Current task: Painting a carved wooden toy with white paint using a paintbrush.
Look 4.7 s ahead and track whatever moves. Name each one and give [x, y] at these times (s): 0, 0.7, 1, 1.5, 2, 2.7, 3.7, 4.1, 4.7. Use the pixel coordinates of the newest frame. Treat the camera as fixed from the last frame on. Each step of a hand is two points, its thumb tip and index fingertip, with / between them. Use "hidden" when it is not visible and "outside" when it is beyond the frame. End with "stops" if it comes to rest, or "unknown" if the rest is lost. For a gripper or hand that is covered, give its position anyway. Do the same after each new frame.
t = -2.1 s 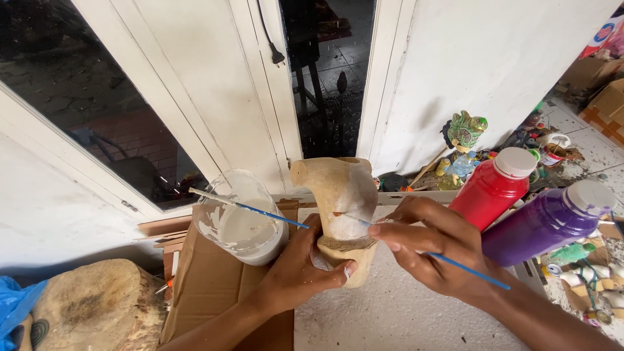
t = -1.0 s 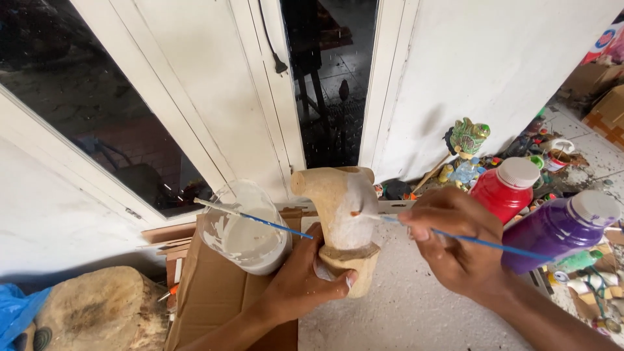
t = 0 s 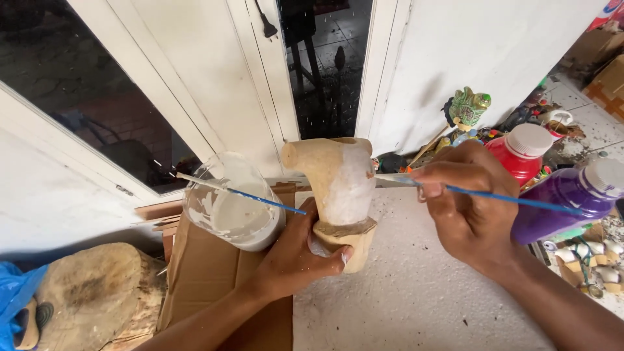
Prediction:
carved wooden toy: [340, 200] [340, 201] [340, 199] [340, 200] [339, 200] [341, 200] [348, 194] [352, 177] [349, 176]
blue-handled paintbrush: [473, 193] [481, 196] [459, 207] [459, 205] [467, 192] [453, 214] [508, 196] [476, 191] [471, 186]
left hand: [346, 252]/[347, 207] [347, 251]/[345, 214] [348, 249]/[347, 211] [348, 250]/[348, 212] [347, 248]/[348, 208] [349, 249]/[347, 208] [358, 244]/[352, 205] [361, 224]/[360, 184] [359, 224]/[359, 185]
right hand: [437, 188]/[421, 177] [441, 185]/[434, 177] [418, 197]/[410, 191] [414, 193]/[410, 188] [424, 174]/[418, 174] [415, 204]/[409, 194] [468, 180]/[460, 169] [440, 178]/[428, 169] [440, 171]/[422, 167]

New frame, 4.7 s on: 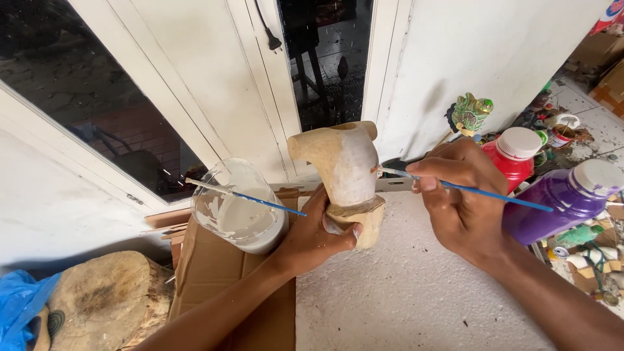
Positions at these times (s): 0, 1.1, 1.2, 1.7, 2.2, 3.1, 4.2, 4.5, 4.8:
carved wooden toy: [348, 181] [352, 182] [353, 182] [353, 182] [351, 181] [354, 180] [361, 145] stops
blue-handled paintbrush: [461, 188] [465, 208] [456, 221] [453, 197] [449, 192] [422, 209] [249, 170] stops
left hand: [358, 227]/[358, 189] [362, 227]/[360, 194] [363, 227]/[360, 192] [362, 226]/[360, 193] [360, 224]/[359, 190] [365, 226]/[360, 194] [358, 229]/[355, 215] [359, 230]/[349, 221] [361, 231]/[354, 214]
right hand: [431, 174]/[415, 171] [425, 189]/[417, 184] [418, 206]/[406, 195] [417, 187]/[409, 179] [415, 181]/[405, 175] [397, 196]/[383, 184] [243, 186]/[242, 186] stops

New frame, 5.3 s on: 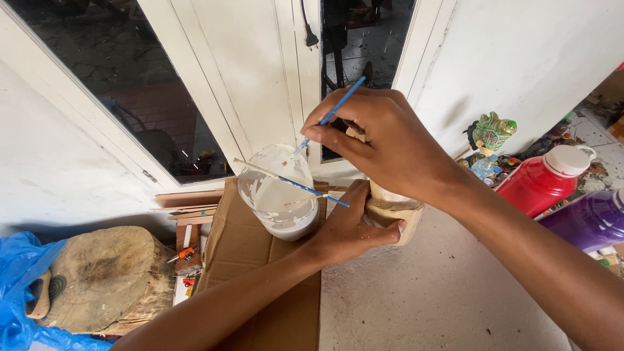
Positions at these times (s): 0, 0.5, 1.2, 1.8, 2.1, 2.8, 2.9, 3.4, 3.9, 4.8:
carved wooden toy: [392, 198] [392, 182] [395, 180] [399, 182] [400, 182] [397, 182] [397, 182] [394, 182] stops
blue-handled paintbrush: [325, 120] [410, 111] [494, 169] [504, 156] [497, 157] [506, 159] [503, 161] [482, 165] [481, 170] [461, 191]
left hand: [399, 222]/[391, 196] [401, 224]/[393, 196] [405, 224]/[395, 188] [404, 234]/[398, 188] [403, 234]/[399, 192] [402, 230]/[398, 191] [401, 230]/[396, 190] stops
right hand: [307, 130]/[308, 131] [370, 118]/[385, 110] [474, 156]/[469, 154] [481, 149]/[474, 144] [470, 147]/[461, 144] [479, 147]/[468, 143] [471, 149]/[462, 146] [460, 156]/[447, 153] [461, 161]/[444, 156] [442, 179]/[427, 171]

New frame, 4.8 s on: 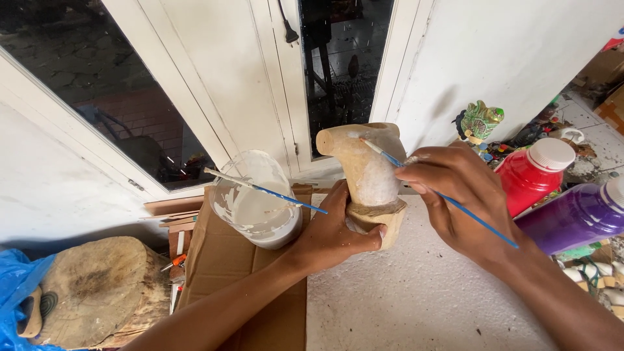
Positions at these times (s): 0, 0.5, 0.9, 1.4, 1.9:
blue-handled paintbrush: [439, 193] [446, 176] [467, 161] [464, 161] [462, 154]
right hand: [419, 180]/[402, 173] [427, 162]/[411, 157] [441, 150]/[428, 146] stops

